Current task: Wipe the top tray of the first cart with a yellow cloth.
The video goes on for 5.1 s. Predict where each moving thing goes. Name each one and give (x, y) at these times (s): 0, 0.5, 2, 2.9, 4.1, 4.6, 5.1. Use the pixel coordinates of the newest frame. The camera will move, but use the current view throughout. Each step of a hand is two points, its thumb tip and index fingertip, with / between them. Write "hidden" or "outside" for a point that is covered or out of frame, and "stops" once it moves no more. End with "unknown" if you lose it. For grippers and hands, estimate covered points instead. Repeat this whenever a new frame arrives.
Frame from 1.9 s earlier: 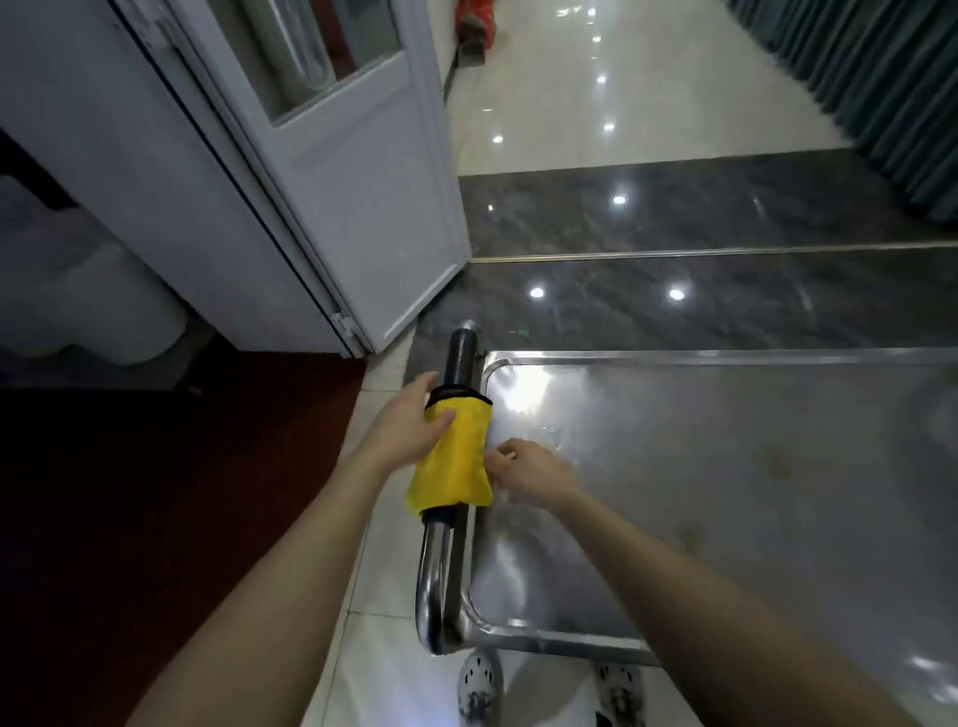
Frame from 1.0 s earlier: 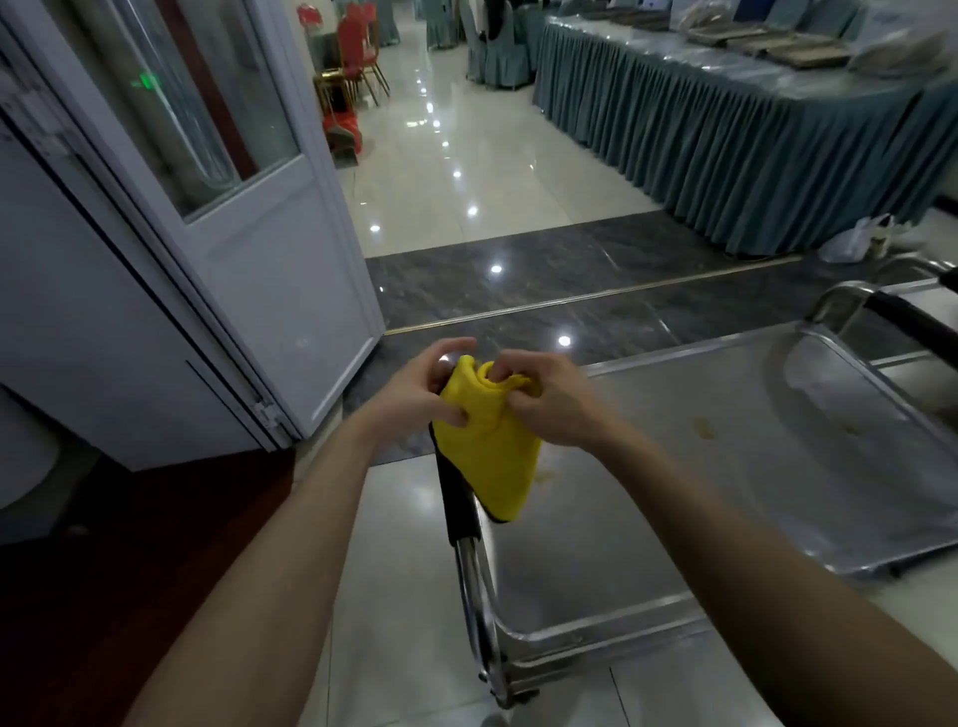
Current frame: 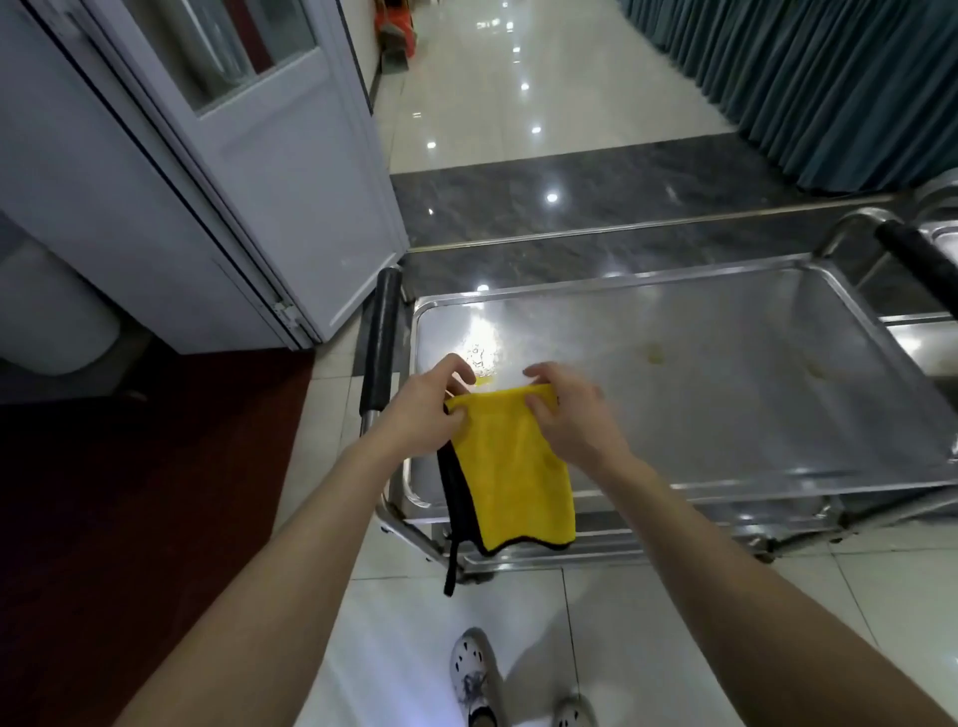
yellow cloth with black trim: (507, 468) (505, 455) (520, 412) (449, 439) (594, 417) (554, 307) (572, 420)
left hand: (461, 411)/(472, 384) (409, 407)/(395, 365) (387, 417)/(395, 365) (389, 412)/(393, 363) (510, 410)/(495, 343) stops
right hand: (535, 397)/(528, 370) (460, 472)/(479, 427) (495, 432)/(486, 401) (411, 468)/(411, 428) (553, 432)/(561, 393) (522, 315)/(529, 288) (533, 435)/(539, 396)

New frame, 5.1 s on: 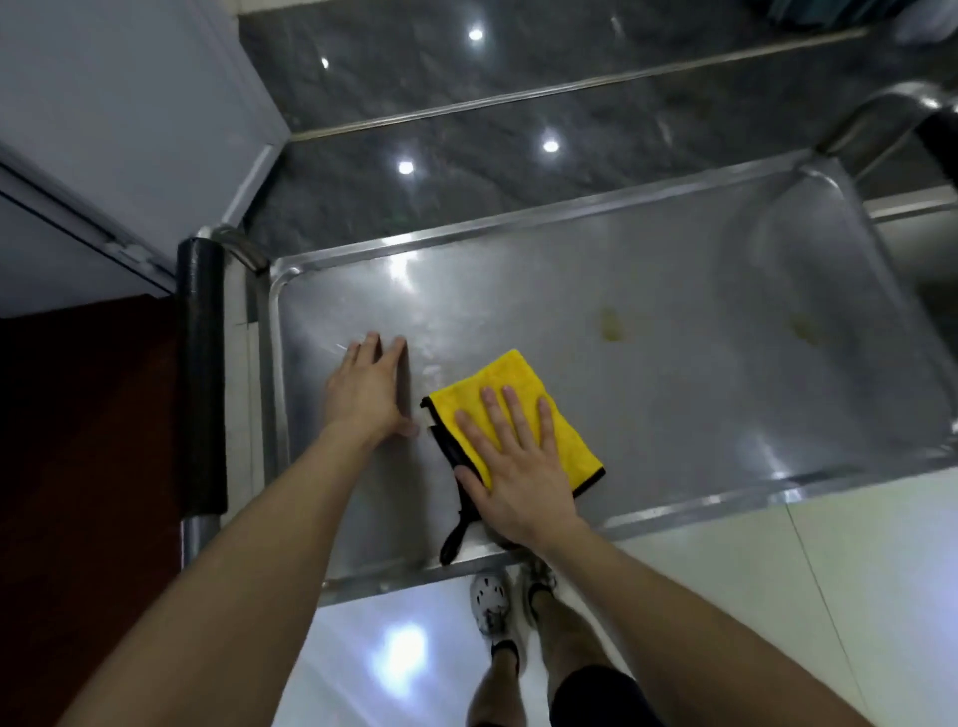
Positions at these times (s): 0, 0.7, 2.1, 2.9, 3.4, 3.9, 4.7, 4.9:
yellow cloth with black trim: (512, 438) (671, 434) (766, 425) (833, 270) (703, 256) (762, 400) (728, 200) (668, 235)
left hand: (426, 438)/(395, 334) (545, 423)/(524, 312) (562, 419)/(547, 347) (700, 427)/(653, 318) (676, 420)/(630, 312) (688, 437)/(642, 328) (690, 425)/(648, 317) (687, 428)/(642, 318)
right hand: (463, 464)/(466, 410) (613, 442)/(641, 388) (722, 435)/(734, 383) (779, 278)/(793, 235) (666, 289)/(655, 245) (718, 429)/(715, 378) (681, 214)/(689, 172) (635, 266)/(623, 228)

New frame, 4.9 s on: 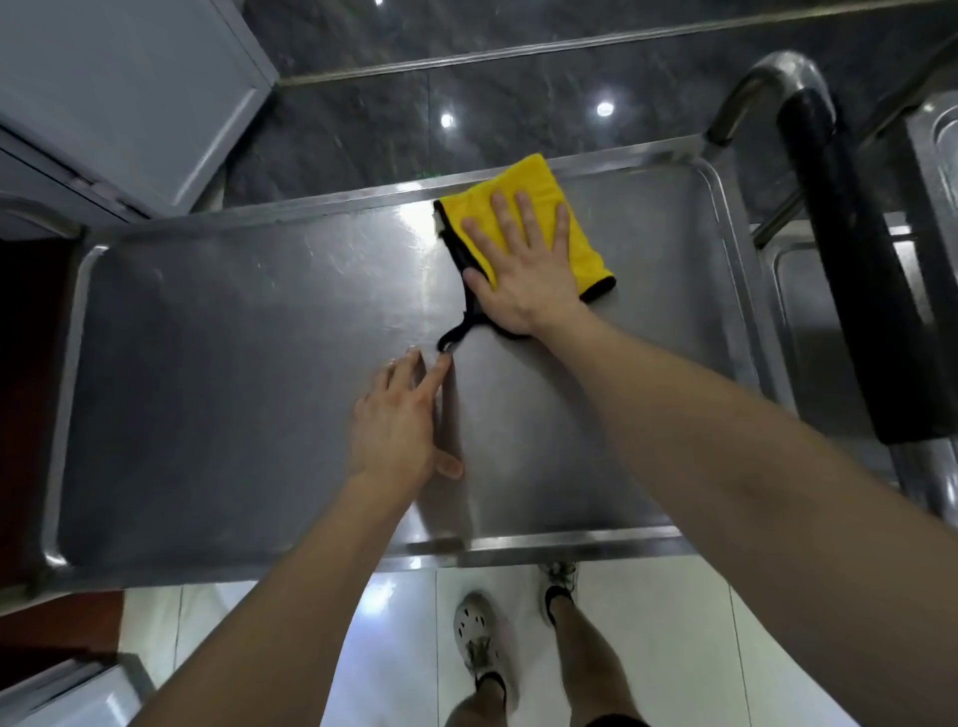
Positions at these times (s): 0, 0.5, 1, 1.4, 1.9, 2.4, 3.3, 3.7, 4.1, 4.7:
yellow cloth with black trim: (521, 240) (532, 474) (513, 404) (451, 235) (422, 475) (421, 474) (225, 308) (212, 400) (170, 270) (144, 490)
left hand: (471, 469)/(447, 337) (452, 458)/(422, 372) (330, 502)/(294, 379) (337, 486)/(295, 368) (331, 494)/(277, 384) (179, 503)/(152, 415) (152, 479)/(123, 362) outside outside outside
right hand: (471, 272)/(474, 225) (471, 507)/(476, 444) (444, 417)/(469, 359) (381, 252)/(408, 203) (363, 510)/(371, 446) (363, 509)/(369, 444) (175, 352)/(180, 305) (177, 451)/(163, 398) (113, 300)/(128, 253) (93, 540)/(94, 491)

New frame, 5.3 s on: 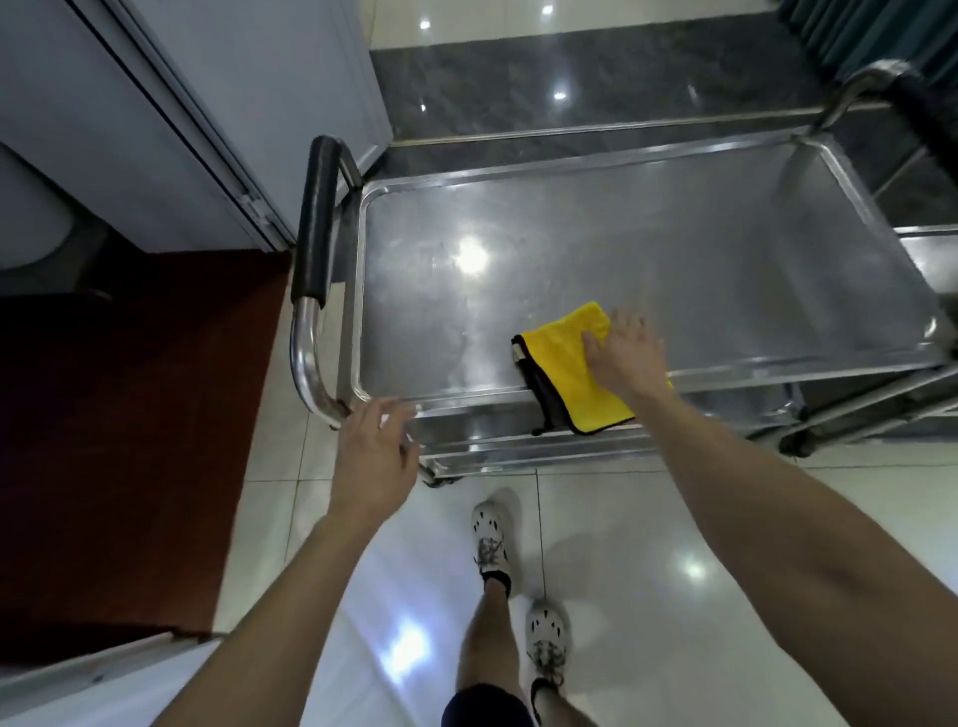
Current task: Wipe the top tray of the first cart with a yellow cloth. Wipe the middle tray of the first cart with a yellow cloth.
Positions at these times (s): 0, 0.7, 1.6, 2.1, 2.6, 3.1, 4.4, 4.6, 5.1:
yellow cloth with black trim: (576, 369) (458, 485) (465, 525) (472, 433) (476, 433) (465, 413) (544, 386) (541, 389) (603, 371)
left hand: (411, 444)/(412, 415) (437, 495)/(426, 437) (429, 518)/(426, 505) (441, 418)/(433, 406) (391, 430)/(392, 442) (383, 392)/(382, 419) (394, 414)/(370, 417) (464, 398)/(454, 384) (462, 379)/(441, 359)
right hand: (594, 337)/(618, 321) (483, 474)/(476, 457) (505, 502)/(508, 498) (493, 421)/(513, 395) (452, 444)/(459, 412) (436, 425)/(445, 391) (514, 393)/(526, 362) (508, 400)/(523, 365) (571, 377)/(590, 344)

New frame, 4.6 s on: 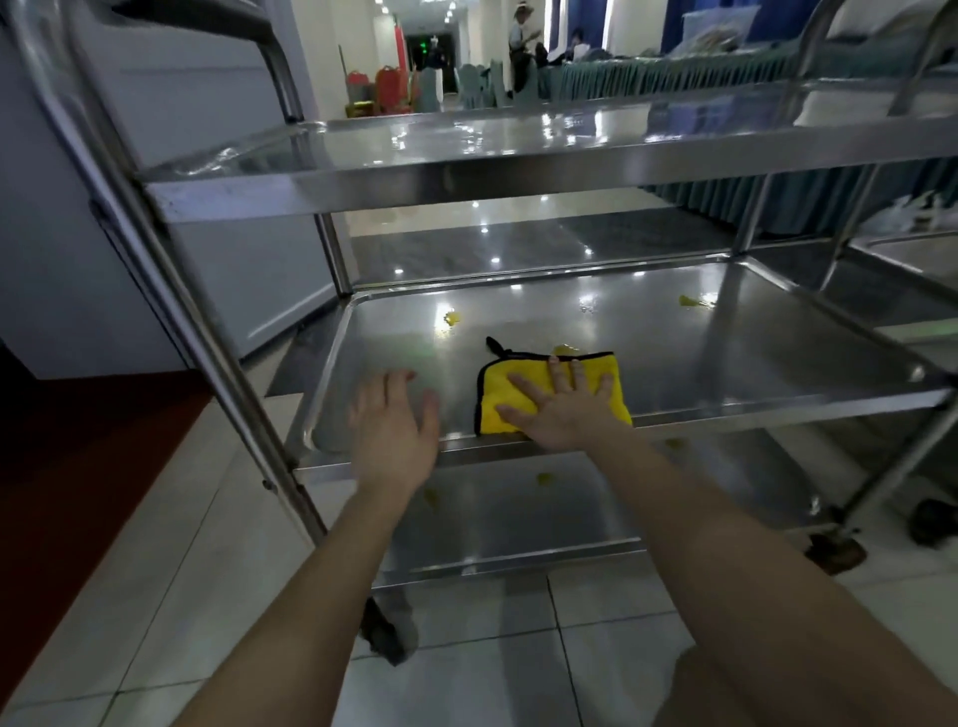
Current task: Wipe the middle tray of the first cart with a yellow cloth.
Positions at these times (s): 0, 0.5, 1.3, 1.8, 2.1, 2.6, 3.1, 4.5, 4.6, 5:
yellow cloth with black trim: (549, 393) (637, 366) (600, 382) (674, 379) (671, 378) (799, 352) (666, 347) (712, 374) (711, 376) (669, 349)
left hand: (424, 389)/(409, 378) (422, 387)/(390, 368) (414, 384)/(389, 370) (573, 354)/(551, 349) (593, 366)/(562, 358) (600, 373)/(565, 361) (594, 370)/(562, 357) (601, 364)/(579, 352) (592, 360)/(574, 344) (513, 372)/(489, 366)
right hand: (500, 405)/(516, 368) (593, 371)/(607, 343) (569, 392)/(563, 362) (634, 382)/(637, 351) (636, 382)/(634, 353) (761, 349)/(763, 328) (647, 353)/(634, 330) (676, 388)/(664, 355) (677, 387)/(667, 353) (621, 353)/(625, 327)

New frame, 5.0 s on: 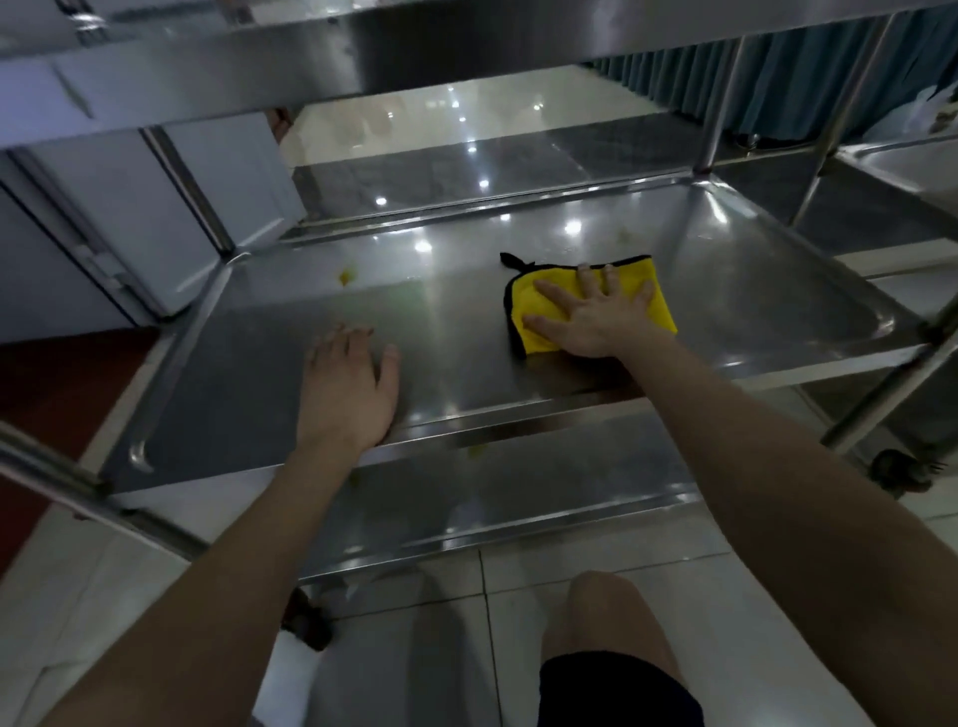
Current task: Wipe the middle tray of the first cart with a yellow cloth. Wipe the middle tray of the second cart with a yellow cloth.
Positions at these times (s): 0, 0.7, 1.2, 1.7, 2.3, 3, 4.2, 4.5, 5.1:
yellow cloth with black trim: (588, 306) (475, 369) (430, 380) (344, 335) (300, 418) (304, 414) hidden hidden outside
left hand: (385, 347)/(366, 337) (360, 335)/(355, 324) (222, 377)/(205, 364) (203, 368)/(199, 355) (209, 404)/(207, 385) (254, 463)/(260, 421) unknown
right hand: (525, 315)/(543, 278) (422, 399)/(409, 363) (367, 405)/(379, 358) (277, 355)/(307, 316) (236, 437)/(274, 374) (374, 435)/(366, 413) unknown

